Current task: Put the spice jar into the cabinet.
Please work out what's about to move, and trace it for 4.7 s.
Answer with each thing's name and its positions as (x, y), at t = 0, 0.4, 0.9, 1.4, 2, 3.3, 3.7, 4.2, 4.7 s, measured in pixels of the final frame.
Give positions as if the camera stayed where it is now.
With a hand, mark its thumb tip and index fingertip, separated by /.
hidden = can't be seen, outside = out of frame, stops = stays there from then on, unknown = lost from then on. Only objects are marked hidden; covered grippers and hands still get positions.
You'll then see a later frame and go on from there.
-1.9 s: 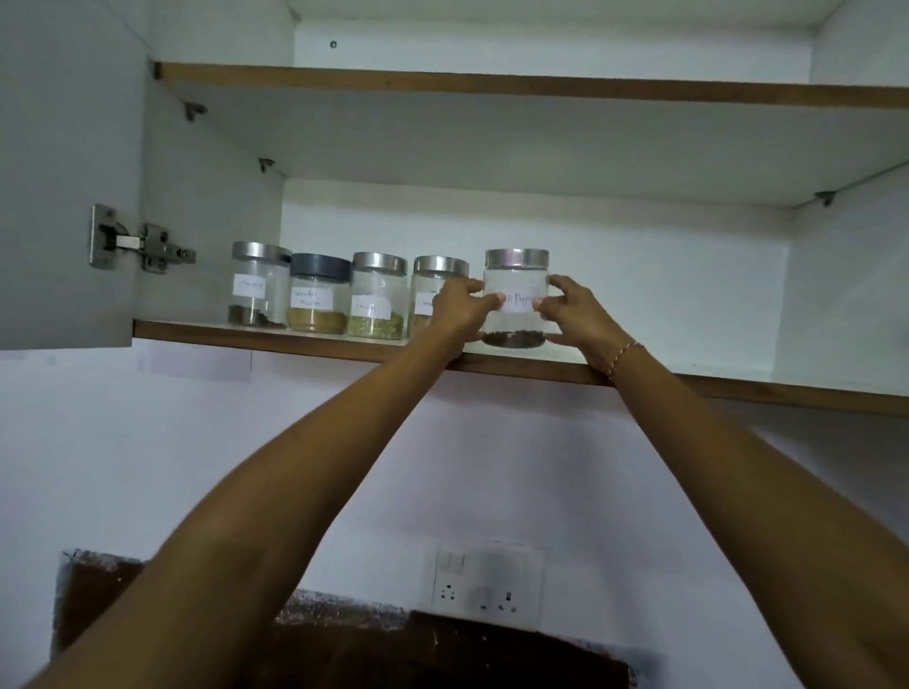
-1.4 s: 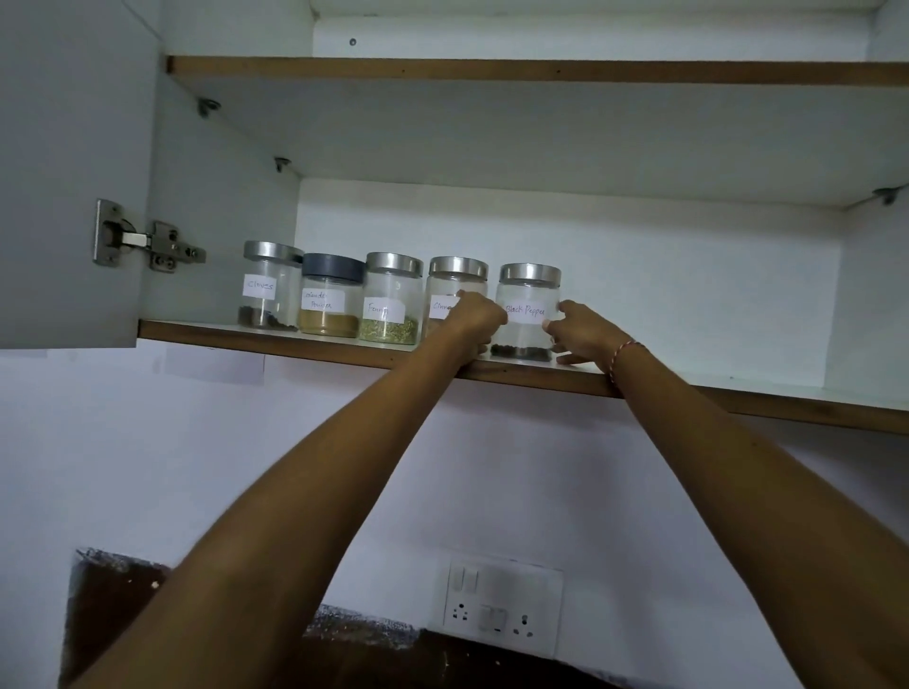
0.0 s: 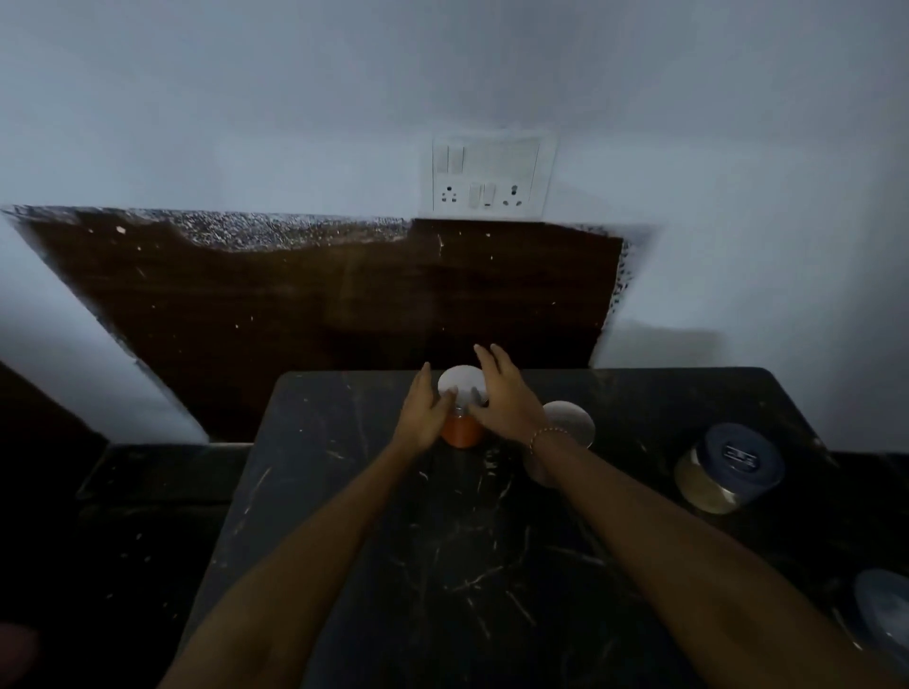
red chilli powder jar: (462, 408) (467, 406) (498, 332) (561, 311) (607, 287) hidden hidden outside outside
left hand: (455, 387)/(428, 361) (462, 382)/(457, 366) (544, 371)/(461, 291) (589, 307)/(561, 256) (547, 229)/(594, 228) unknown
right hand: (464, 401)/(478, 343) (456, 403)/(471, 352) (481, 321)/(498, 278) (610, 264)/(555, 267) (686, 233)/(612, 236) unknown

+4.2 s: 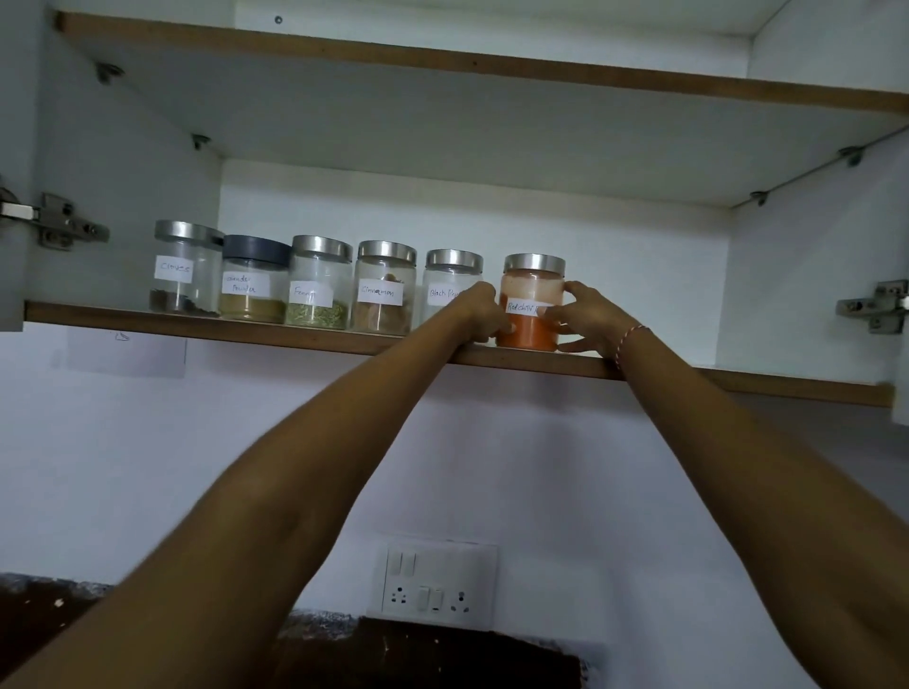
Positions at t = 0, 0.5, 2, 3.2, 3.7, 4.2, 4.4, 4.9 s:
steel-lid cinnamon jar: hidden hidden outside outside outside outside outside (710, 484)
left hand: (513, 326)/(498, 304) (505, 318)/(499, 319) outside outside outside outside outside (686, 479)/(645, 429)
right hand: (538, 312)/(550, 287) (531, 321)/(537, 299) outside outside outside outside outside (742, 507)/(721, 440)

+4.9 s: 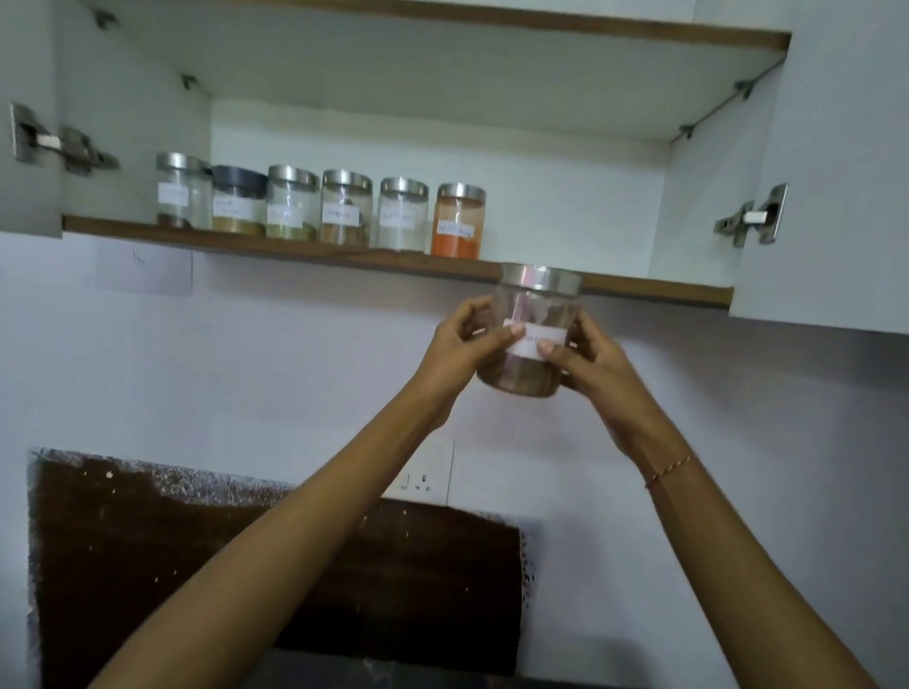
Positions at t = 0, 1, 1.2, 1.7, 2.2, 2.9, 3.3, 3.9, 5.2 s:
steel-lid cinnamon jar: (530, 331) (515, 226) stops
grey-lid black pepper jar: outside outside outside outside outside outside outside outside (548, 411)
left hand: (516, 329)/(506, 304) (493, 242)/(505, 232) (496, 247)/(503, 238) (489, 220)/(489, 208) (560, 542)/(550, 494) outside outside (540, 624)/(596, 660) (518, 425)/(514, 391)
right hand: (538, 339)/(540, 302) (519, 232)/(525, 217) (522, 238)/(522, 222) (555, 231)/(568, 198) (587, 496)/(612, 460) outside outside outside/(618, 672) (551, 449)/(591, 389)

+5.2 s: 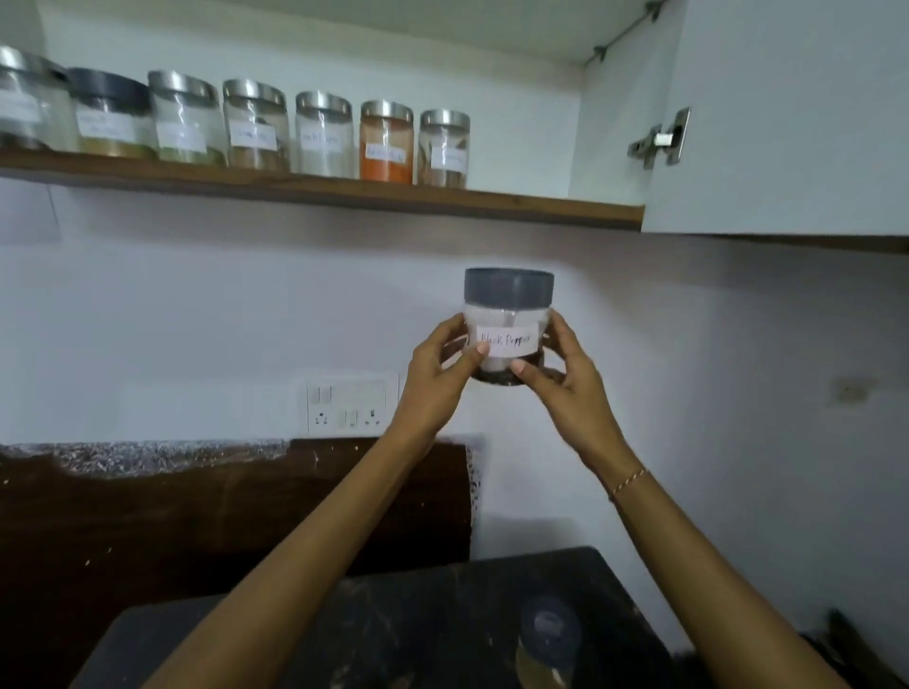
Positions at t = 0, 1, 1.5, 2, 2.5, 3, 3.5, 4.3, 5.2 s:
grey-lid black pepper jar: (506, 325) (505, 156) stops
grey-lid garam masala jar: (547, 644) (547, 644) (547, 644) (547, 644) (552, 637) (527, 587) (506, 540) (509, 440) (595, 129)
left hand: (482, 340)/(472, 311) (480, 175)/(484, 162) (469, 148)/(468, 163) (530, 493)/(514, 458) (560, 671)/(517, 615) (547, 604)/(493, 549) (483, 512)/(486, 504) (489, 453)/(475, 419) (569, 161)/(567, 145)
right hand: (513, 357)/(542, 302) (513, 182)/(508, 156) (520, 180)/(537, 149) (550, 438)/(570, 410) (548, 642)/(569, 624) (555, 581)/(546, 582) (494, 552)/(513, 515) (521, 467)/(525, 435) (589, 164)/(602, 142)

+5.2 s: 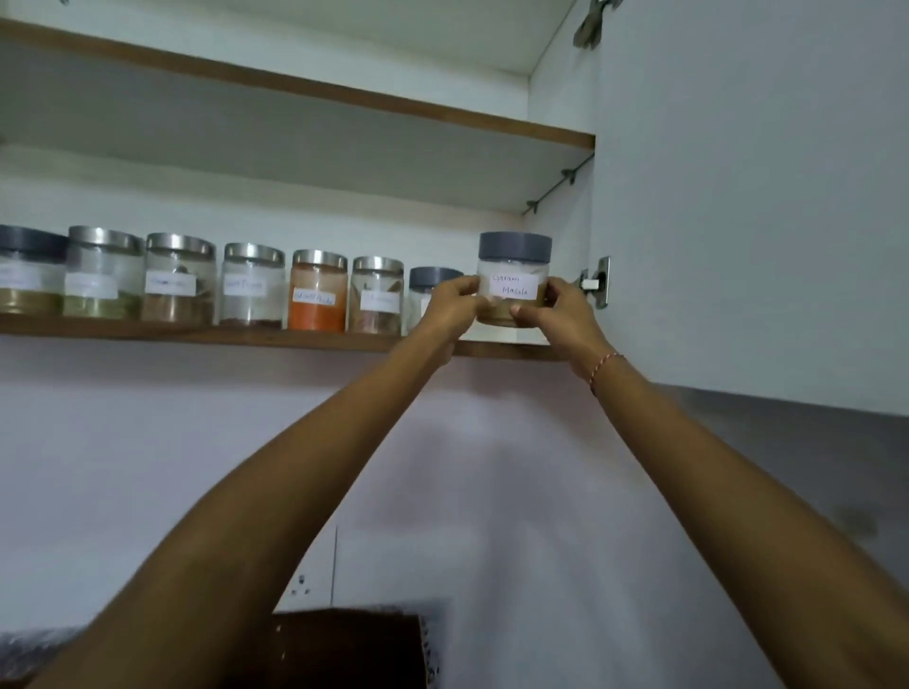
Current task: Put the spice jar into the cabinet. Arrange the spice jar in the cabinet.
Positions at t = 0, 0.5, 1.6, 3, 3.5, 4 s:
grey-lid coriander powder jar: (30, 271) (30, 271) (30, 271) hidden hidden (52, 275)
grey-lid garam masala jar: (511, 278) (495, 307) stops
left hand: (492, 307)/(492, 290) (474, 327)/(482, 314) (206, 324)/(200, 275) outside unknown
right hand: (512, 310)/(526, 287) (499, 330)/(509, 297) (300, 313)/(306, 271) unknown

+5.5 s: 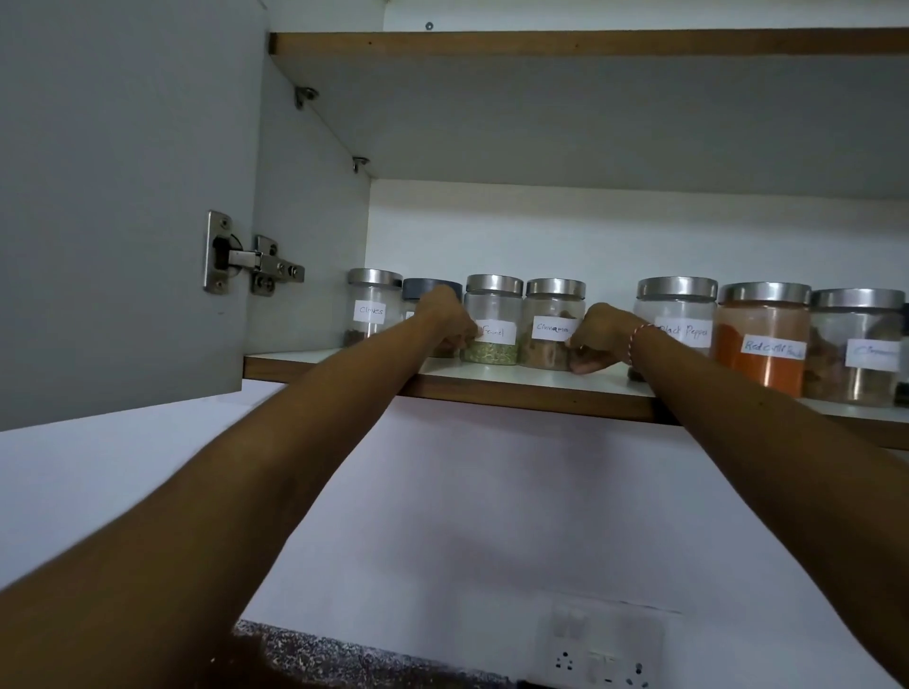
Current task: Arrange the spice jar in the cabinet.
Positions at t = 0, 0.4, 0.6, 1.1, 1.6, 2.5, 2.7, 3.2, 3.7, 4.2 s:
steel-lid black pepper jar: (673, 324) (673, 324) (673, 324) (673, 324) (673, 324) (616, 330) (614, 331) (616, 331) (623, 328) (623, 328)
red chilli powder jar: (761, 338) (761, 338) (761, 338) (761, 338) (761, 338) (678, 336) stops
left hand: (483, 335)/(468, 333) (463, 334)/(466, 344) (470, 335)/(466, 341) (485, 312)/(494, 317) (631, 335)/(603, 332) (597, 339)/(583, 337) (602, 328)/(590, 339) (609, 333)/(583, 340) (753, 334)/(762, 328) (860, 355)/(798, 355)
right hand: (571, 350)/(571, 344) (570, 352)/(561, 350) (565, 354)/(558, 349) (574, 343)/(570, 331) (834, 330)/(832, 336) (716, 354)/(707, 349) (715, 362)/(687, 348) (726, 368)/(705, 361) outside outside

